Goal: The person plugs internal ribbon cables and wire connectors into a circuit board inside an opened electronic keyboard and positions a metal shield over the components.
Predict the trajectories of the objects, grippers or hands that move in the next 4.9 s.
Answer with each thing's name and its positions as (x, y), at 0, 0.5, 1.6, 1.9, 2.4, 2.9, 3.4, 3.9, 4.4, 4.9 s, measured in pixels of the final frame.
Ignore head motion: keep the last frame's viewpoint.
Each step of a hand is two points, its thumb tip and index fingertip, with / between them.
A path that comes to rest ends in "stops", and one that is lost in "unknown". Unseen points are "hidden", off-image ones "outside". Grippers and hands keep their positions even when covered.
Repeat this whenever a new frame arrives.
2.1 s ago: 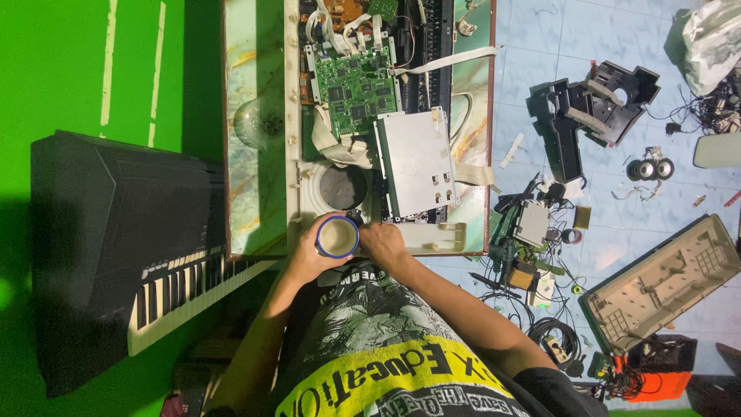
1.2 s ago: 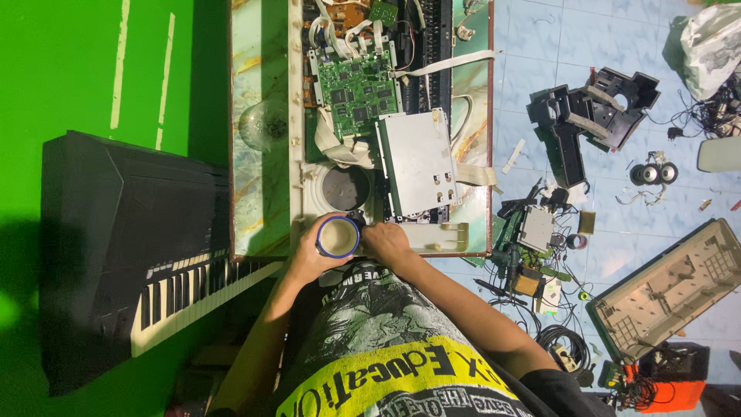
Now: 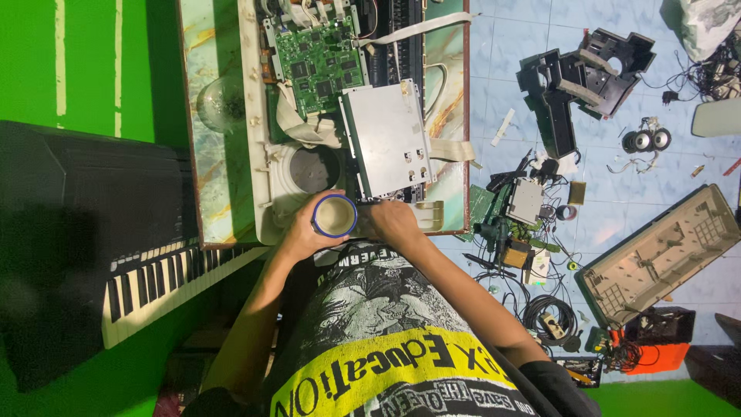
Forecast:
blue-rimmed mug: (335, 215) (332, 218) (326, 224) (325, 225) (328, 222) (320, 227) (318, 228) (324, 225) (332, 223) (345, 223)
left hand: (347, 237)/(339, 191) (347, 239)/(336, 194) (341, 244)/(326, 200) (340, 243)/(326, 199) (343, 241)/(328, 198) (338, 244)/(321, 201) (336, 245)/(319, 203) (338, 244)/(324, 201) (345, 245)/(337, 199) (357, 246)/(352, 199)
right hand: (377, 220)/(381, 222) (364, 229)/(372, 228) (362, 225)/(361, 224) (361, 228)/(361, 227) (361, 224)/(362, 225) (356, 229)/(359, 227) (352, 239)/(356, 231) (360, 223)/(363, 218) (371, 226)/(378, 225) (373, 232)/(374, 229)

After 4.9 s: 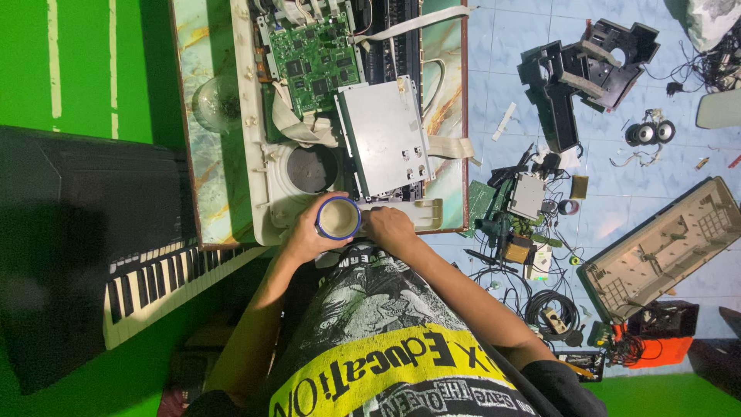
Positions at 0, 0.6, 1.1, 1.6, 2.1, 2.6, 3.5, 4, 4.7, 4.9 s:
blue-rimmed mug: (338, 218) (340, 218) (338, 218) (337, 217) (333, 221) (341, 208) (377, 202) (383, 200) (382, 199) (404, 251)
left hand: (352, 240)/(344, 194) (349, 240)/(343, 195) (348, 238)/(342, 193) (347, 237)/(341, 192) (347, 242)/(339, 197) (356, 226)/(342, 177) (388, 212)/(363, 173) (383, 208)/(365, 170) (383, 213)/(359, 183) (364, 216)/(347, 198)
right hand: (367, 227)/(368, 223) (384, 217)/(394, 219) (376, 225)/(377, 223) (372, 214)/(386, 219) (374, 222)/(380, 213) (373, 213)/(378, 203) (395, 191)/(382, 171) (393, 192)/(381, 171) (399, 178)/(387, 167) (392, 177)/(383, 175)

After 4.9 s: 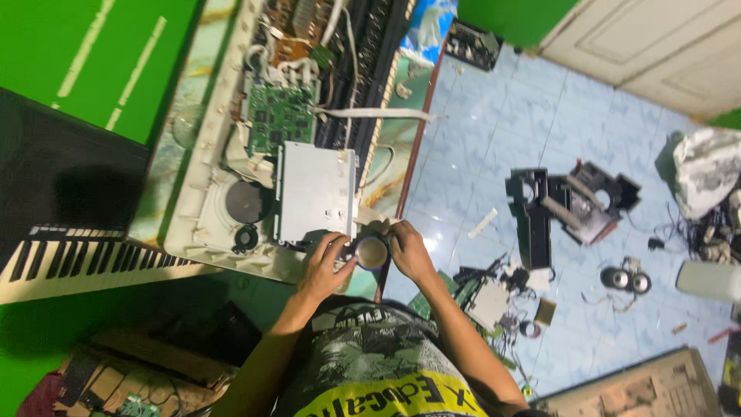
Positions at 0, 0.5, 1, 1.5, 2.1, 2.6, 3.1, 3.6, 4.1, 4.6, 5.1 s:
silver metal shield plate: (316, 195) (320, 225) (320, 218) (329, 218) (330, 223) (336, 221) (341, 212) (343, 206) (345, 211) (342, 212) (328, 189)
left hand: (356, 259)/(349, 237) (315, 234)/(295, 217) (313, 226)/(303, 211) (314, 225)/(304, 207) (312, 227)/(299, 213) (314, 218)/(306, 205) (316, 210)/(308, 197) (317, 209)/(308, 194) (324, 214)/(314, 197) (327, 224)/(316, 201) (319, 222)/(315, 205)
right hand: (395, 237)/(388, 232) (360, 235)/(379, 237) (360, 225)/(379, 232) (363, 226)/(379, 229) (366, 225)/(384, 225) (372, 220)/(387, 221) (374, 214)/(386, 216) (370, 212)/(379, 212) (373, 216)/(378, 217) (361, 230)/(375, 215) (375, 239)/(375, 215)

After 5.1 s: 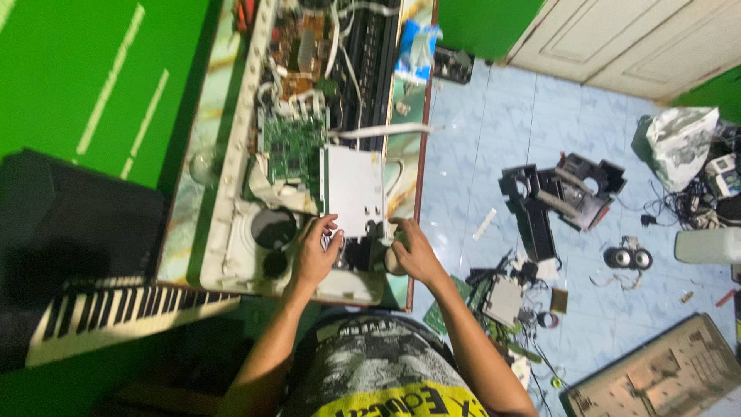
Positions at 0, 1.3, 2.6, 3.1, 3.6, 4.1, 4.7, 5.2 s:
silver metal shield plate: (353, 191) (340, 167) stops
left hand: (340, 234)/(335, 218) (365, 257)/(360, 244) (364, 261)/(362, 253) (364, 263)/(361, 254) (364, 267)/(363, 259) (361, 259)/(358, 252) stops
right hand: (396, 244)/(393, 221) (392, 253)/(395, 234) (382, 258)/(381, 243) (381, 256)/(383, 253) (387, 252)/(390, 245) (390, 252)/(391, 245) (394, 249)/(396, 241) (392, 257)/(395, 249)

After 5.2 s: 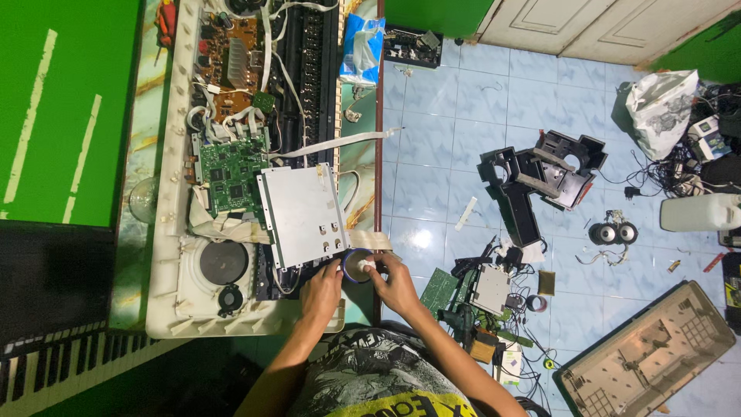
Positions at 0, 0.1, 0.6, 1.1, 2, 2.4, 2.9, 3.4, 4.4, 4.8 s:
left hand: (341, 273)/(337, 261) (340, 273)/(337, 262) (330, 277)/(327, 270) (337, 276)/(337, 267) (344, 293)/(345, 281) stops
right hand: (367, 268)/(370, 259) (366, 270)/(370, 260) (371, 272)/(375, 264) (365, 280)/(370, 267) (373, 293)/(363, 273) (370, 291)/(363, 279) (367, 300)/(356, 285) (363, 303)/(359, 288) (363, 308)/(364, 299) (355, 283)/(354, 271)

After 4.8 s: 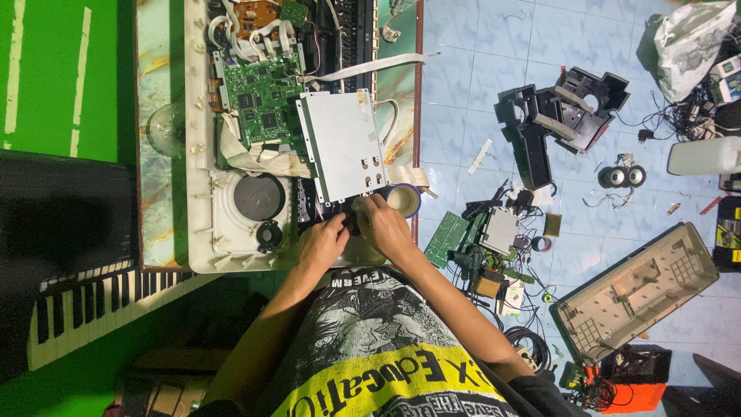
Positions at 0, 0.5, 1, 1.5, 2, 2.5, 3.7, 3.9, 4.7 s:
left hand: (347, 229)/(344, 213) (349, 226)/(346, 214) (347, 227)/(344, 214) (349, 226)/(346, 213) (349, 227)/(349, 216) (352, 227)/(351, 217) (329, 221)/(328, 213) (326, 222)/(325, 213) (331, 222)/(333, 212)
right hand: (362, 216)/(361, 203) (362, 232)/(360, 215) (360, 211)/(359, 197) (360, 235)/(369, 223) (367, 238)/(367, 223) (364, 240)/(371, 224) (351, 244)/(355, 227) (349, 242)/(350, 224) (344, 235)/(350, 220)

